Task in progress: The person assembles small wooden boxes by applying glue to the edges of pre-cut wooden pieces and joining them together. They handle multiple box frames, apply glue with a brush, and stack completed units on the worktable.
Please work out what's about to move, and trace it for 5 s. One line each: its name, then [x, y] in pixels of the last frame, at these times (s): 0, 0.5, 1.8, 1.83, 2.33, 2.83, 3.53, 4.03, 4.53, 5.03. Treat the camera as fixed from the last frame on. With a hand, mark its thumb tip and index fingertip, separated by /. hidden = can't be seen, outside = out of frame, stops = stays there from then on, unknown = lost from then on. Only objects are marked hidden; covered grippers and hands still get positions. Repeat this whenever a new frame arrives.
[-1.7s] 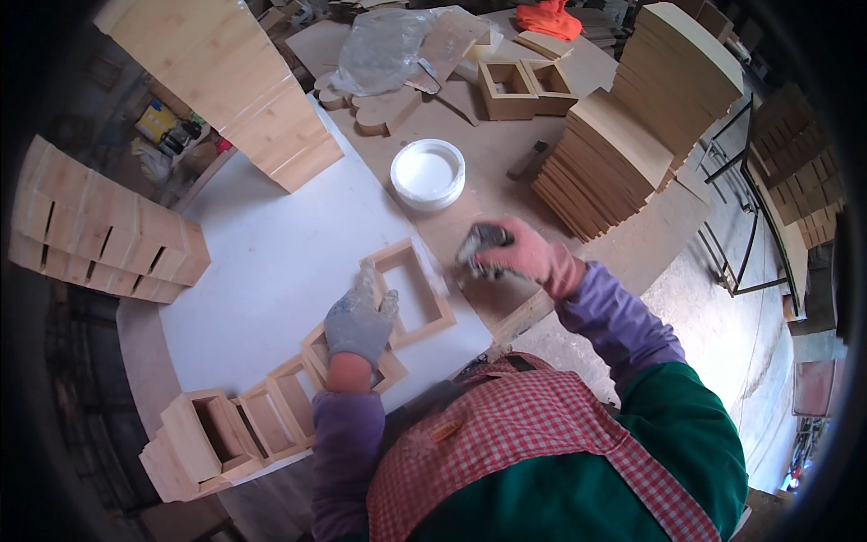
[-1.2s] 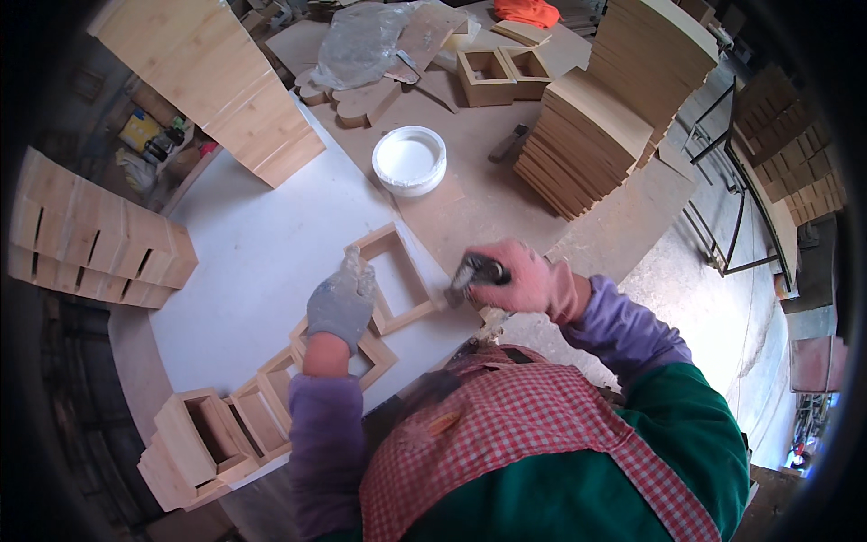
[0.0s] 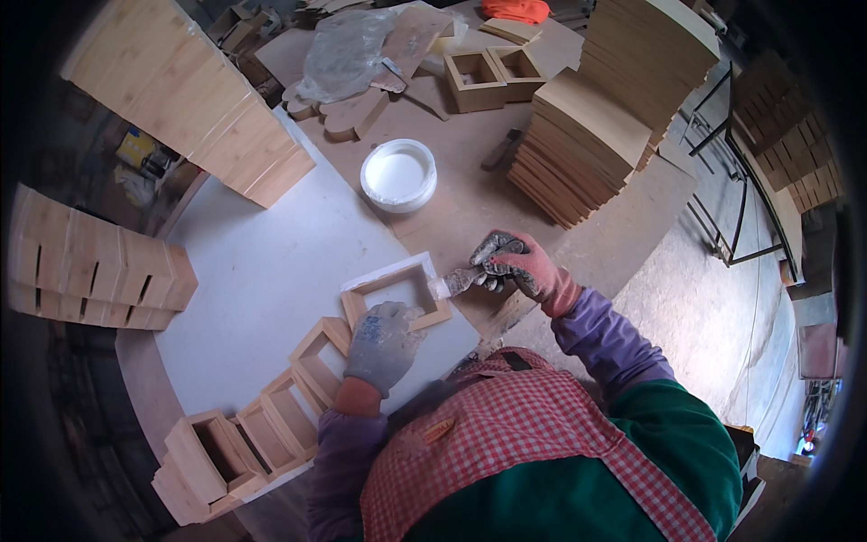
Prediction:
small glue brush: [465, 278] [465, 270] [417, 153] [417, 152] [417, 165] [432, 230] [443, 229] [460, 271] [481, 318] [463, 245]
left hand: [420, 333]/[416, 313] [419, 331]/[415, 312] [426, 342]/[406, 311] [423, 353]/[407, 321] [424, 346]/[417, 328] [423, 345]/[417, 328] [422, 344]/[415, 326] [422, 340]/[412, 323] [376, 315]/[390, 309] [415, 327]/[410, 311]
right hand: [489, 258]/[479, 255] [474, 277]/[466, 263] [417, 158]/[421, 144] [418, 154]/[422, 141] [423, 144]/[424, 149] [458, 204]/[446, 207] [448, 228]/[440, 216] [465, 288]/[461, 269] [494, 321]/[482, 300] [500, 236]/[482, 230]

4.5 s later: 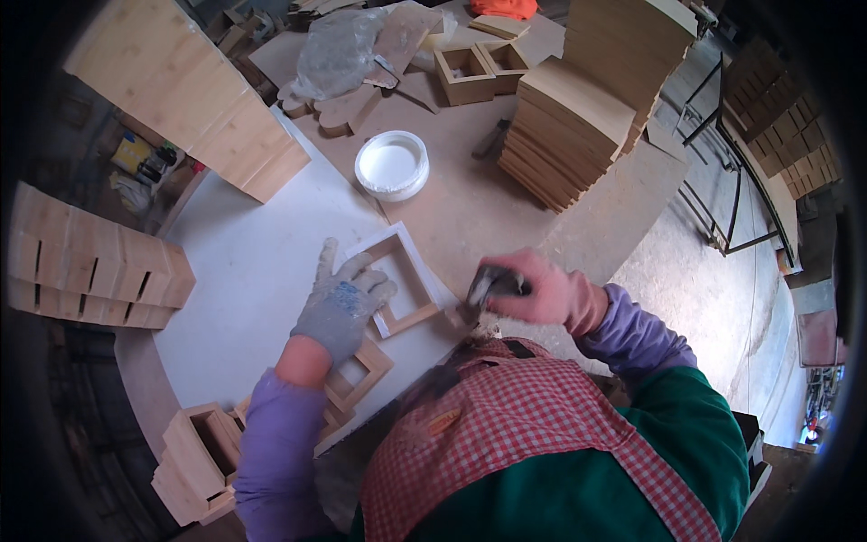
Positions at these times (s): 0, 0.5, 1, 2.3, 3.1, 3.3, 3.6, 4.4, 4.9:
small glue brush: [475, 298] [456, 232] [452, 243] [456, 275] [446, 231] [448, 224] [442, 213] [455, 245] [458, 223]
left hand: [372, 300]/[385, 295] [411, 313]/[405, 297] stops
right hand: [489, 300]/[476, 280] [493, 222]/[475, 217] [483, 224]/[472, 223] [470, 262]/[461, 248] [474, 214]/[463, 212] [480, 206]/[470, 205] [473, 204]/[464, 197] [490, 238]/[480, 225] [494, 213]/[485, 209]

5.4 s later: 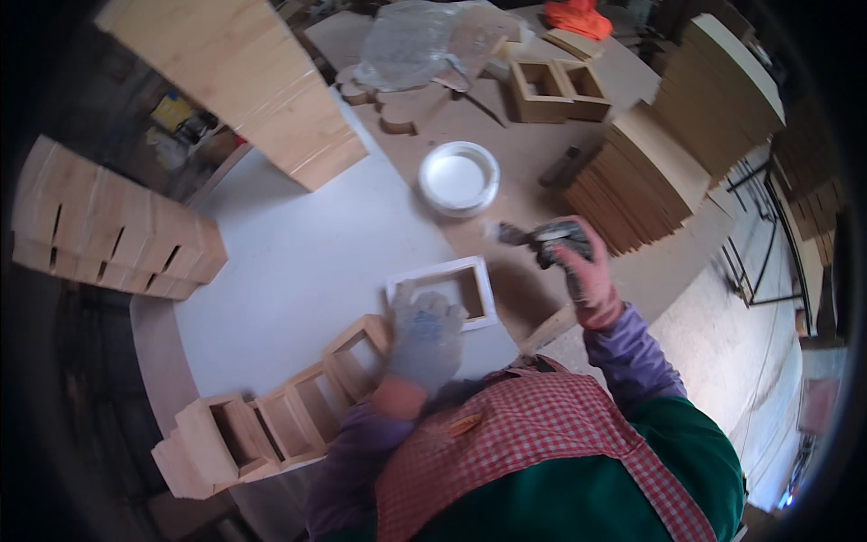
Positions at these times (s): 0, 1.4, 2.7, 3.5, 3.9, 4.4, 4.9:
small glue brush: [518, 236] [470, 167] [463, 244] [477, 282] [491, 337] [476, 267] [479, 289]
rectangular wooden box frame: [440, 298] [248, 276] stops
rectangular wooden box frame: [363, 356] [405, 330] [418, 308] stops
left hand: [456, 332]/[458, 318] [391, 301]/[375, 262] [407, 321]/[370, 279] [403, 318]/[367, 277] [386, 322]/[400, 300] [443, 343]/[438, 323] [444, 343]/[437, 324]
right hand: [552, 247]/[546, 229] [472, 166]/[477, 157] [476, 231]/[463, 229] [483, 298]/[478, 281] [506, 343]/[496, 329] [512, 261]/[497, 250] [510, 268]/[498, 262]

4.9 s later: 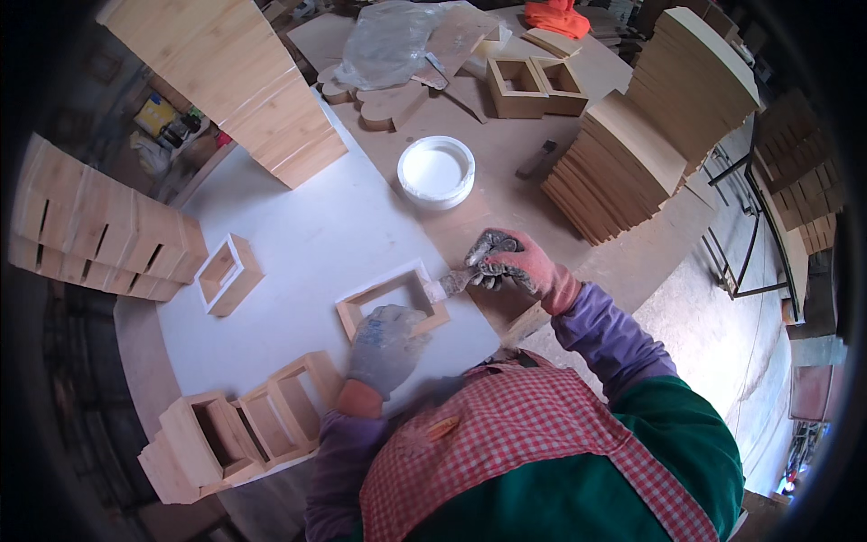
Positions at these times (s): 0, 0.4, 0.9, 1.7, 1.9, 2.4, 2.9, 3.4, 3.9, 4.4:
small glue brush: [458, 280] [452, 258] [469, 301] [446, 163] [449, 169] [457, 161] [440, 216] [438, 231] [458, 287] [464, 300]
left hand: [425, 336]/[418, 317] [424, 334]/[418, 317] [423, 335]/[418, 317] [418, 307]/[394, 295] [419, 340]/[397, 311] [405, 344]/[404, 324] [405, 338]/[403, 321] [406, 338]/[406, 319] [404, 336]/[404, 318] [388, 324]/[391, 296]
right hand: [488, 259]/[476, 253] [463, 258]/[454, 246] [490, 317]/[478, 306] [451, 160]/[453, 148] [448, 169]/[452, 154] [466, 142]/[469, 144] [468, 184]/[458, 192] [453, 216]/[441, 216] [467, 278]/[459, 262] [477, 314]/[469, 304]

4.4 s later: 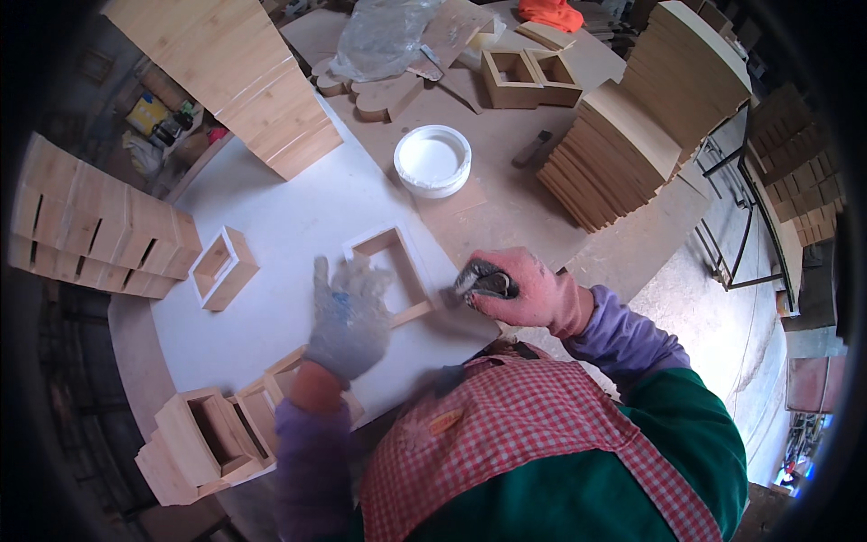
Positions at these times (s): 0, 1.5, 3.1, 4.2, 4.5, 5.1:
small glue brush: [463, 286] [453, 226] [452, 142] [450, 157] [439, 205] [431, 216]
rectangular wooden box frame: [389, 279] [387, 277] [307, 194] stops
rectangular wooden box frame: [301, 385] [301, 385] [301, 385] [377, 302] [391, 279] [391, 278]
left hand: [386, 313]/[388, 285] [398, 315]/[398, 300] [317, 225]/[296, 194] [367, 323]/[328, 284] [381, 296]/[347, 253] [381, 296]/[347, 253]
right hand: [477, 300]/[469, 290] [462, 231]/[456, 222] [462, 144]/[459, 134] [467, 129]/[461, 136] [467, 171]/[453, 180] [446, 199]/[435, 194]

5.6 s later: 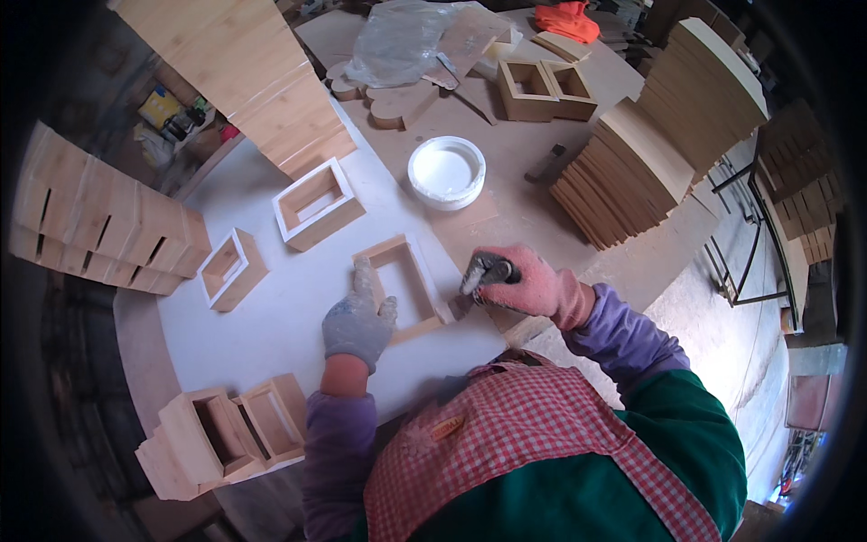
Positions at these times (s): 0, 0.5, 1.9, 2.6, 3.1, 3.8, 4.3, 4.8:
small glue brush: [469, 293] [469, 302] [452, 240] [465, 277] [458, 163] [467, 165] [448, 218] [445, 247]
rectangular wooden box frame: [401, 289] [399, 289] [397, 298] [394, 300] [385, 309] [399, 290] stops
left hand: [389, 304]/[356, 260] [371, 289]/[373, 263] [422, 333]/[416, 314] [424, 331]/[418, 314] [421, 313]/[395, 294] [421, 342]/[419, 322] stops
right hand: [478, 291]/[469, 280] [489, 321]/[481, 309] [468, 233]/[460, 220] [474, 262]/[463, 252] [466, 161]/[464, 150] [481, 141]/[483, 145] [476, 184]/[466, 193] [460, 222]/[449, 223]

